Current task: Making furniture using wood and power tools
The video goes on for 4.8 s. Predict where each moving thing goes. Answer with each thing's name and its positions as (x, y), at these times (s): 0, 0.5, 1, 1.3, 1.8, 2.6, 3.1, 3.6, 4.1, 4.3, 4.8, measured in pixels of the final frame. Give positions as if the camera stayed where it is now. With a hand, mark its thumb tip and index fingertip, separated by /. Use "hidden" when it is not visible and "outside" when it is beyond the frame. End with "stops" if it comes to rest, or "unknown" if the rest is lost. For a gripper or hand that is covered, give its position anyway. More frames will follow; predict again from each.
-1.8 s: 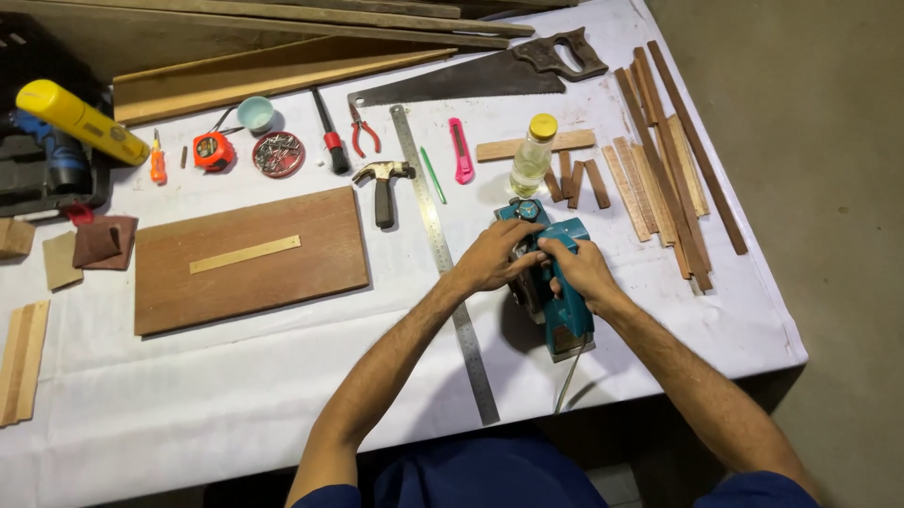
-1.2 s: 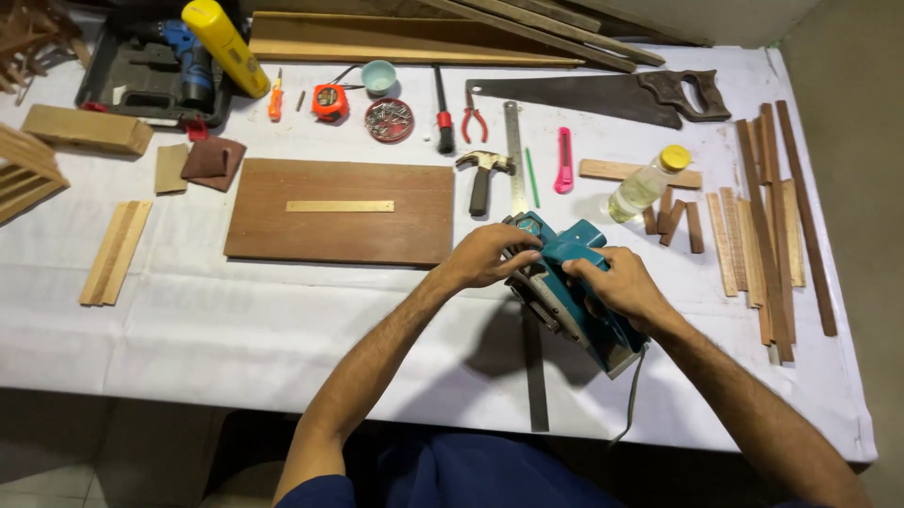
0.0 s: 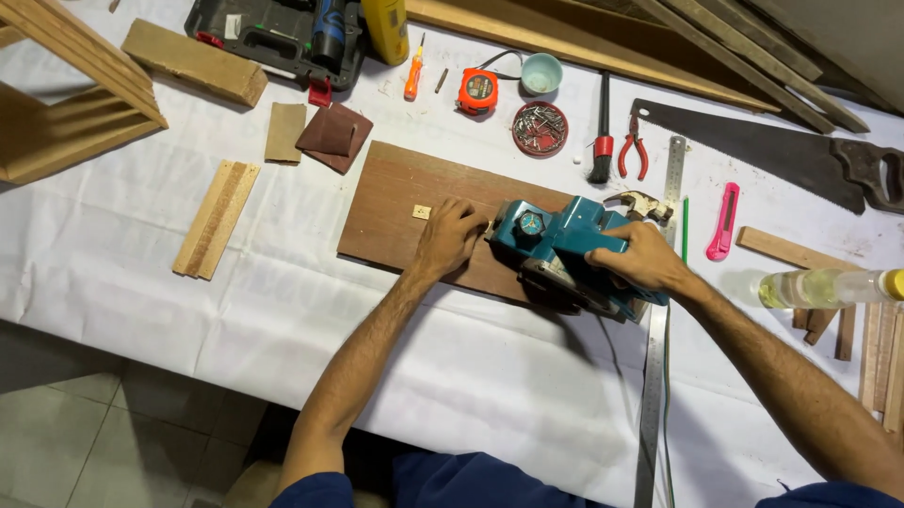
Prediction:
teal electric planer: (572, 255) (532, 241) (499, 235) (489, 233) (455, 226) (470, 249) (604, 298) (620, 303) (591, 289) (576, 283) (551, 273)
thin light wooden strip: (468, 220) (444, 217) (413, 212) (404, 217) hidden hidden (493, 230) (502, 240) (494, 244) (485, 239) (457, 229)
left hand: (480, 228)/(484, 223) (427, 209)/(433, 201) (401, 211)/(403, 203) (398, 215)/(402, 208) (375, 219)/(377, 212) (386, 235)/(388, 228) (468, 228)/(469, 216) (481, 232)/(483, 226) (484, 237)/(484, 234) (473, 235)/(480, 231) (439, 223)/(441, 214)
right hand: (595, 255)/(597, 259) (552, 242)/(558, 246) (513, 232)/(523, 235) (500, 229)/(511, 232) (458, 217)/(472, 225) (481, 223)/(482, 237) (625, 279)/(624, 294) (643, 292)/(644, 304) (617, 279)/(615, 290) (598, 273)/(599, 283) (573, 260)/(576, 273)

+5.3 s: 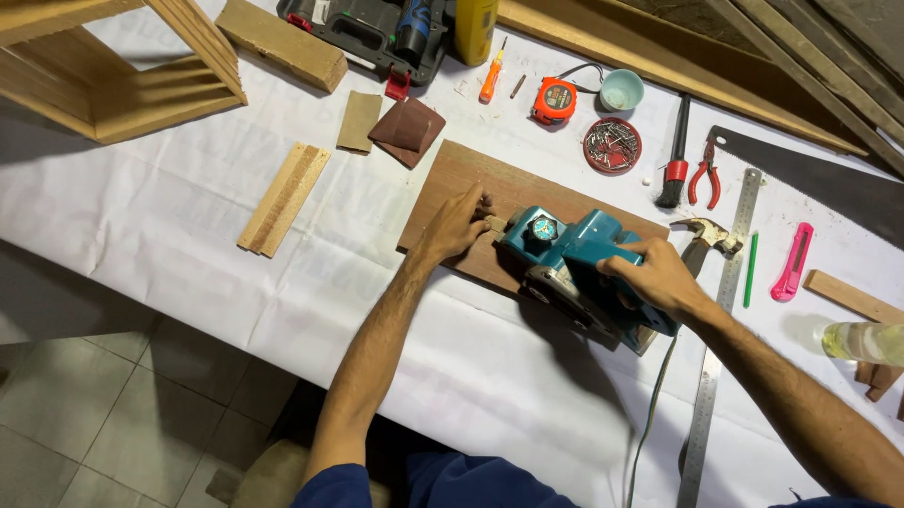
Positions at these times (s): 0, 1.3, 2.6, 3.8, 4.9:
teal electric planer: (585, 274) (632, 316) (598, 290) (537, 248) (496, 221)
thin light wooden strip: (497, 224) (518, 234) (514, 226) hidden hidden
left hand: (492, 224)/(488, 206) (490, 226)/(494, 220) (496, 217)/(503, 212) (430, 207)/(433, 190) (412, 205)/(412, 192)
right hand: (607, 265)/(607, 276) (665, 311)/(661, 323) (627, 278)/(626, 292) (539, 227)/(541, 241) (484, 200)/(486, 207)

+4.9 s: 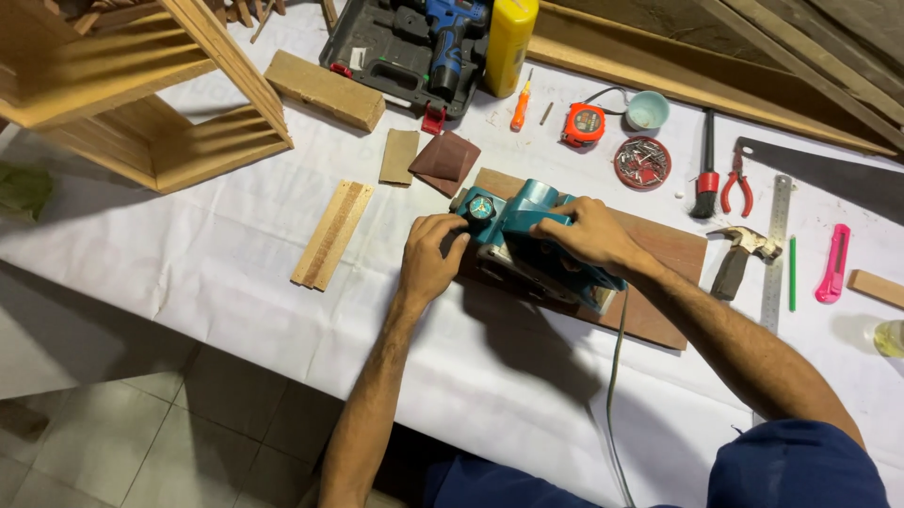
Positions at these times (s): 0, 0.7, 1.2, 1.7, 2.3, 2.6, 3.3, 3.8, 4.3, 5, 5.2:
teal electric planer: (537, 246) (693, 346) (805, 437) (838, 455) (827, 443) (846, 450) outside outside outside hidden hidden
thin light wooden strip: hidden (554, 247) (554, 247) (554, 247) (554, 247) (554, 247) (559, 265) (552, 250) (500, 249) (379, 251) (378, 253)
left hand: (465, 237)/(464, 225) (668, 318)/(669, 306) (847, 415)/(859, 392) outside outside outside (667, 309)/(669, 288) (551, 255)/(553, 245) (481, 262)/(479, 247) (371, 266)/(360, 257) (369, 258)/(342, 234)
right hand: (539, 227)/(537, 234) (762, 358)/(748, 371) outside outside outside outside (675, 321)/(680, 292) (597, 280)/(602, 275) (528, 252)/(525, 243) (393, 222)/(384, 211) (384, 232)/(386, 215)

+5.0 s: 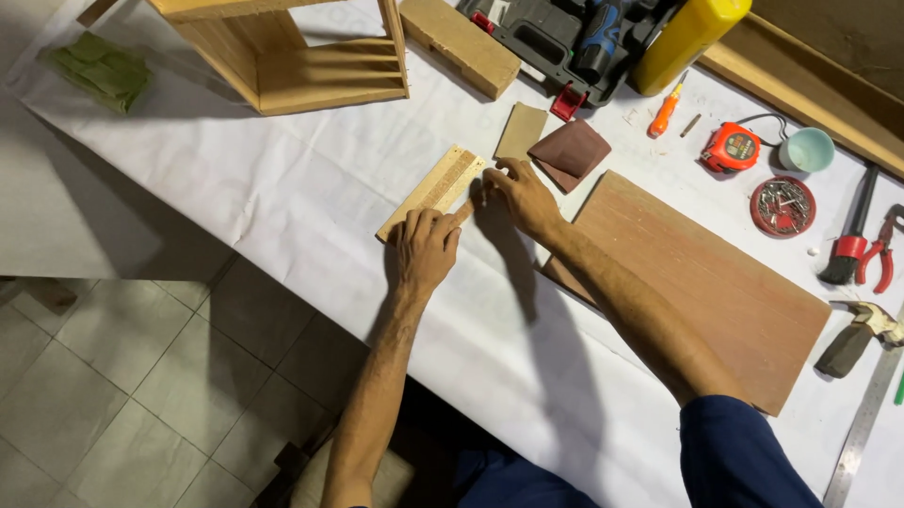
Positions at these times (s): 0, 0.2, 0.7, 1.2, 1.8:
left hand: (460, 233)/(451, 221) (462, 225)/(442, 193) (457, 222)/(438, 191) (455, 223)/(439, 191) (474, 218)/(463, 182)
right hand: (495, 192)/(487, 178) (482, 200)/(487, 183) (474, 190)/(487, 157) (474, 189)/(484, 158) (497, 184)/(502, 150)

